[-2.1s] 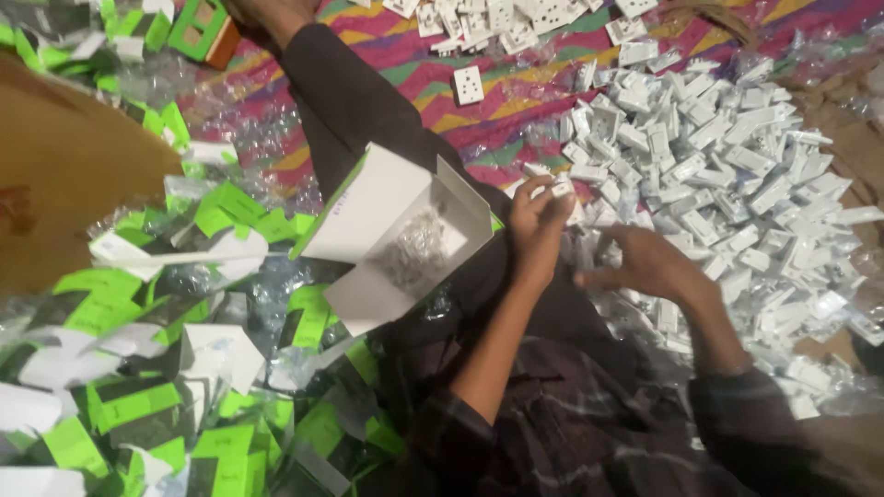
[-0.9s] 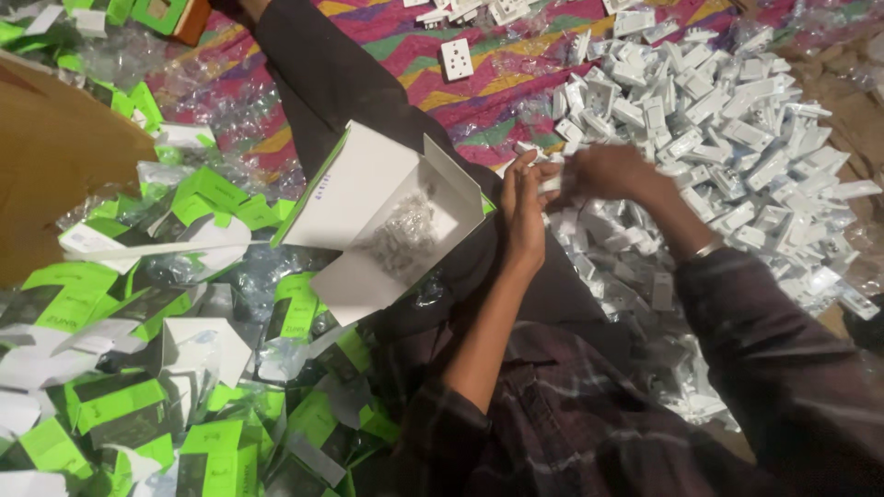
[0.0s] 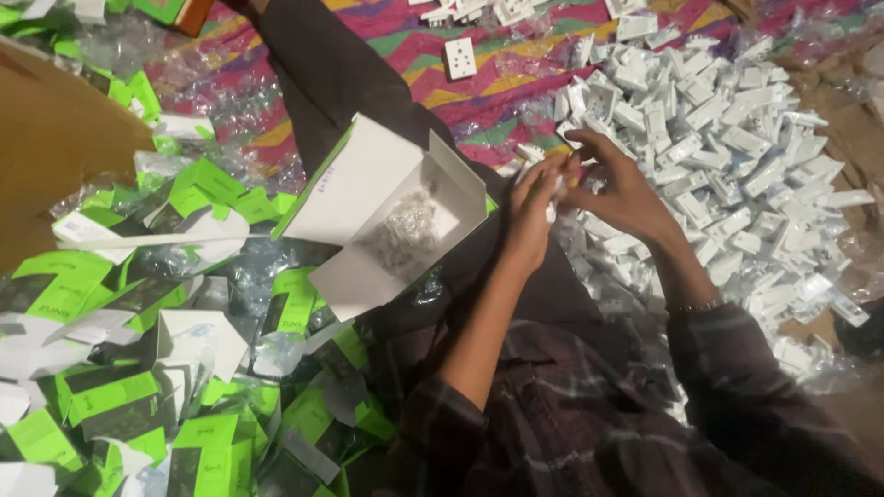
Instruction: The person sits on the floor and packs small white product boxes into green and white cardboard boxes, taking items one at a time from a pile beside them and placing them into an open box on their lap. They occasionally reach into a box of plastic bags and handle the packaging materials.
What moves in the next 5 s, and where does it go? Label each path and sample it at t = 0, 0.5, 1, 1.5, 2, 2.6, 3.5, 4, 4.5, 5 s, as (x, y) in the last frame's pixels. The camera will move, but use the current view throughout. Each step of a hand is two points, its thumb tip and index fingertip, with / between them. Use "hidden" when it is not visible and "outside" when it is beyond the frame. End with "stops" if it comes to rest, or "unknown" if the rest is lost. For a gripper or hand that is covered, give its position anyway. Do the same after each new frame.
white socket module: (552, 203) (538, 204) (538, 209) (546, 211) (538, 215) (565, 180) (563, 178) (565, 174) (538, 167) (548, 176)
left hand: (553, 173)/(561, 157) (537, 178)/(548, 167) (532, 192)/(556, 178) (538, 195)/(566, 172) (531, 199)/(566, 177) (564, 181)/(562, 175) (547, 169)/(561, 161) (568, 181)/(574, 165) (554, 181)/(543, 157) (564, 181)/(552, 170)
right hand: (566, 191)/(569, 144) (591, 221)/(594, 204) (555, 209)/(554, 203) (575, 232)/(574, 220) (556, 225)/(552, 220) (575, 203)/(580, 185) (564, 188)/(563, 165) (583, 156)/(578, 169) (580, 177)/(577, 188) (569, 215)/(575, 182)

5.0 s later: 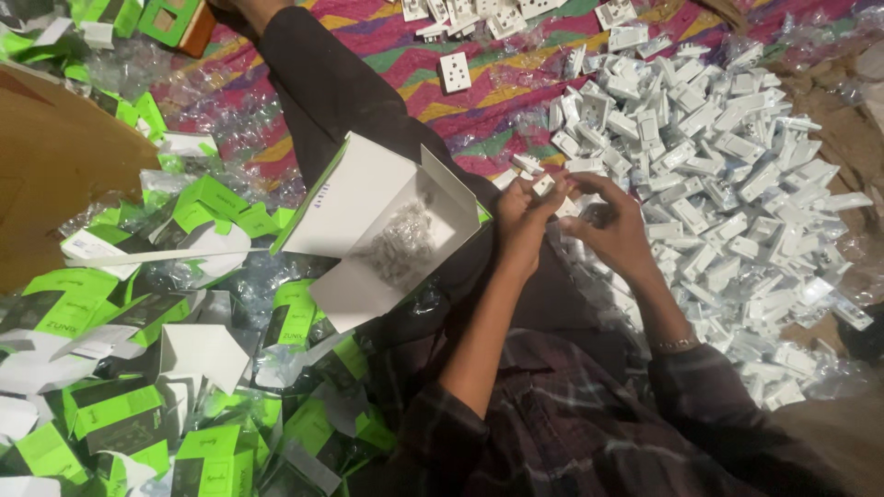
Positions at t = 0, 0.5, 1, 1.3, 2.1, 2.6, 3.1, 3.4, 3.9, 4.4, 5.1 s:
white socket module: (544, 185) (548, 193) (571, 189) (573, 209) (582, 198) (577, 241) (575, 239) (576, 217) (684, 149) (550, 54) hidden
small yellow-handled screwdriver: hidden hidden hidden (589, 253) (586, 245) (587, 249) (589, 252) (574, 247) (641, 194) hidden hidden
left hand: (560, 189)/(548, 178) (535, 179)/(553, 184) (558, 192)/(554, 190) (562, 198)/(564, 197) (497, 261)/(483, 248) (578, 252)/(572, 215) (566, 229)/(563, 231) (563, 214)/(559, 218) (546, 238)/(543, 243) (544, 228)/(540, 222) (553, 241)/(548, 233)
right hand: (566, 223)/(571, 190) (554, 208)/(562, 212) (570, 203)/(572, 208) (586, 195)/(579, 195) (603, 180)/(603, 182) (588, 227)/(587, 226) (591, 222)/(589, 219) (587, 193)/(581, 191) (678, 135)/(675, 145) (652, 100)/(635, 104) (564, 237)/(528, 204)

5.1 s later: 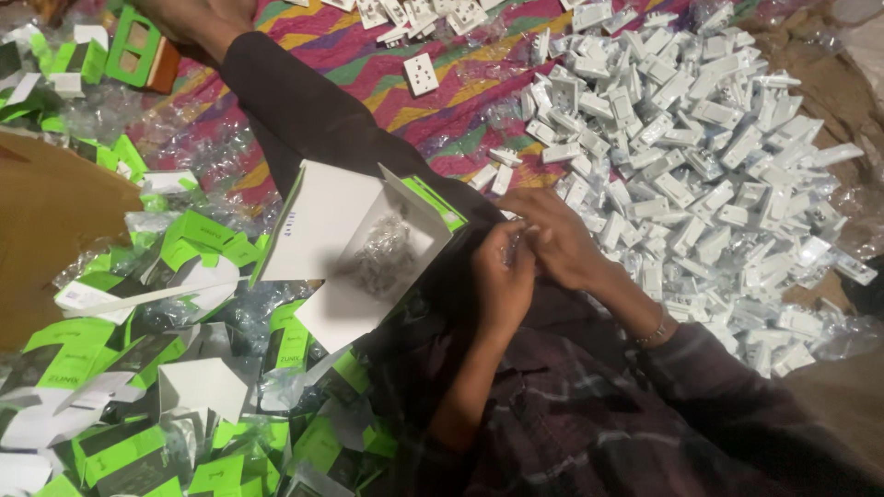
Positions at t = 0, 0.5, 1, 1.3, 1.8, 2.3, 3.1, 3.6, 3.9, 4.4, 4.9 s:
white socket module: hidden hidden hidden (595, 197) (540, 198) (544, 205) (543, 201) (552, 208) (550, 206) (546, 199) (553, 192)
small yellow-handled screwdriver: hidden (676, 233) (669, 231) (643, 242) (589, 266) (582, 204) (568, 213) (581, 206) (563, 210) (555, 204) (607, 166)
left hand: (534, 234)/(530, 226) (283, 362)/(271, 346) (260, 383)/(209, 376) (592, 279)/(557, 236) (522, 201)/(530, 188) (514, 166)/(540, 178) (526, 176)/(535, 173) (533, 179)/(541, 176) (539, 181)/(543, 177) (545, 182)/(546, 181) (552, 197)/(550, 175)
right hand: (541, 231)/(505, 200) (586, 246)/(593, 219) (579, 242)/(585, 223) (593, 217)/(595, 206) (590, 193)/(576, 191) (587, 204)/(584, 184) (572, 219)/(547, 210) (576, 212)/(575, 199) (564, 222)/(562, 215) (558, 217)/(563, 211) (585, 174)/(576, 177)

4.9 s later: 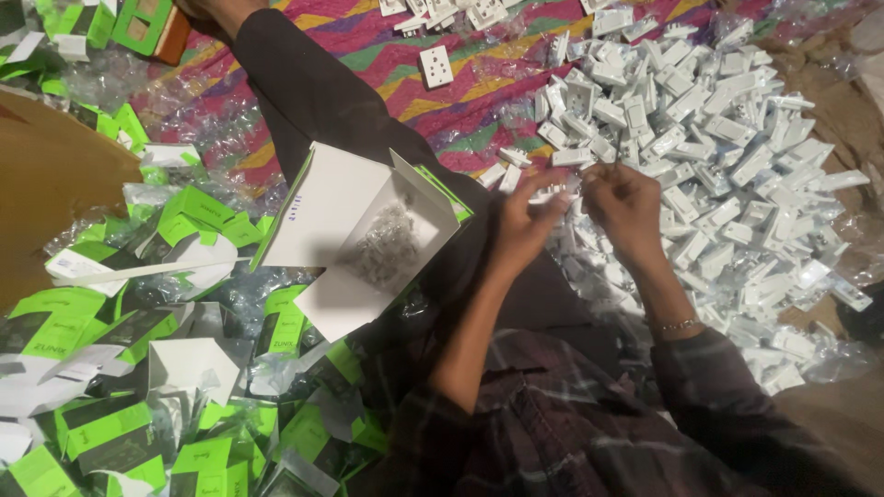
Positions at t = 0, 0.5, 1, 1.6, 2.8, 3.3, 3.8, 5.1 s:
white socket module: (559, 195) (540, 178) (523, 189) (526, 186) (534, 196) (525, 200) (531, 204) (542, 200)
small yellow-handled screwdriver: (616, 173) (564, 168) (554, 173) (541, 179) hidden (572, 244) (586, 235) (595, 224)
left hand: (559, 200)/(558, 177) (527, 182)/(538, 164) (530, 185)/(531, 171) (515, 174)/(531, 162) (535, 191)/(538, 176) (513, 179)/(522, 175) (557, 194)/(555, 188) (570, 197)/(573, 191)
right hand: (593, 179)/(585, 181) (553, 190)/(548, 190) (557, 241)/(548, 226) (589, 209)/(592, 197) (542, 208)/(540, 214) (569, 201)/(559, 199) (580, 194)/(574, 187) (578, 173)/(571, 179)

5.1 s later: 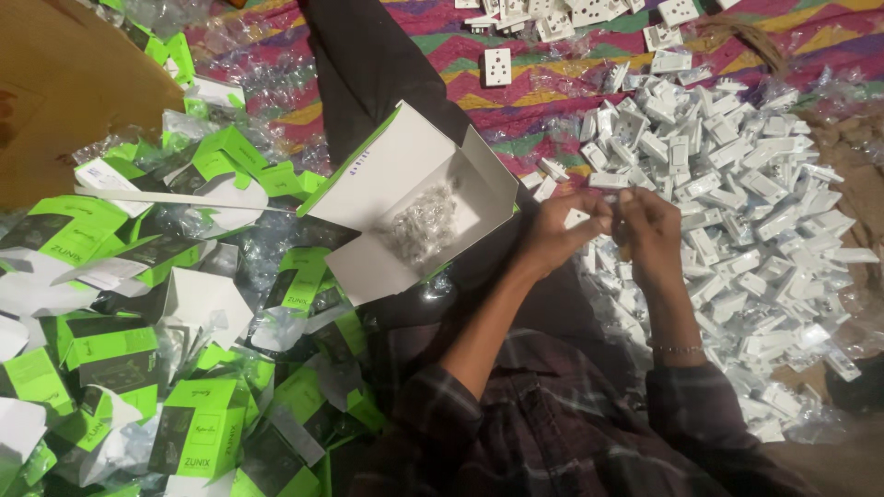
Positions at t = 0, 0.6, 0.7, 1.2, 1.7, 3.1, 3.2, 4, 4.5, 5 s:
white socket module: (576, 217) (576, 217) (579, 217) (571, 235) (573, 218) (575, 217) (574, 216) (568, 206) (565, 201) hidden
small yellow-handled screwdriver: (623, 250) (621, 251) (626, 250) (619, 259) (629, 263) hidden hidden hidden (579, 181) (556, 168)
left hand: (604, 219)/(607, 214) (608, 214)/(605, 216) (612, 219)/(607, 216) (599, 221)/(598, 229) (600, 224)/(598, 213) (607, 223)/(598, 226) (609, 220)/(599, 223) (618, 211)/(614, 218) (573, 186)/(571, 189) (579, 186)/(586, 175)
right hand: (617, 198)/(608, 202) (629, 197)/(620, 202) (624, 198)/(621, 202) (614, 206)/(607, 210) (607, 226)/(608, 207) (618, 224)/(626, 222) (640, 225)/(647, 221) (597, 236)/(606, 215) (596, 283)/(605, 247) (604, 249)/(611, 242)

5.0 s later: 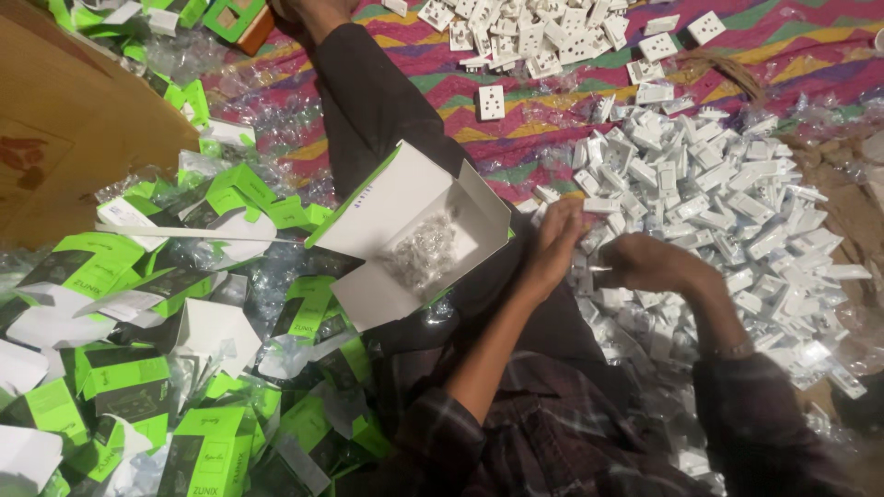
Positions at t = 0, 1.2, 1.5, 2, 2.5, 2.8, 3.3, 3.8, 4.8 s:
white socket module: hidden (572, 232) (578, 234) (567, 228) (562, 222) (559, 218) (559, 226) (560, 219) (555, 225)
small yellow-handled screwdriver: (550, 195) hidden hidden hidden hidden hidden hidden (568, 201) (571, 263)
left hand: (572, 212)/(579, 201) (576, 224)/(587, 213) (571, 218)/(586, 213) (556, 212)/(576, 205) (551, 212)/(567, 203) (549, 214)/(562, 204) (551, 212)/(570, 206) (559, 217)/(572, 208) (543, 218)/(548, 208)
right hand: (600, 272)/(607, 265) (606, 249)/(604, 222) (594, 246)/(600, 231) (598, 265)/(592, 240) (582, 255)/(574, 231) (579, 254)/(570, 232) (574, 249)/(581, 234) (568, 239)/(572, 230) (577, 214)/(570, 214)

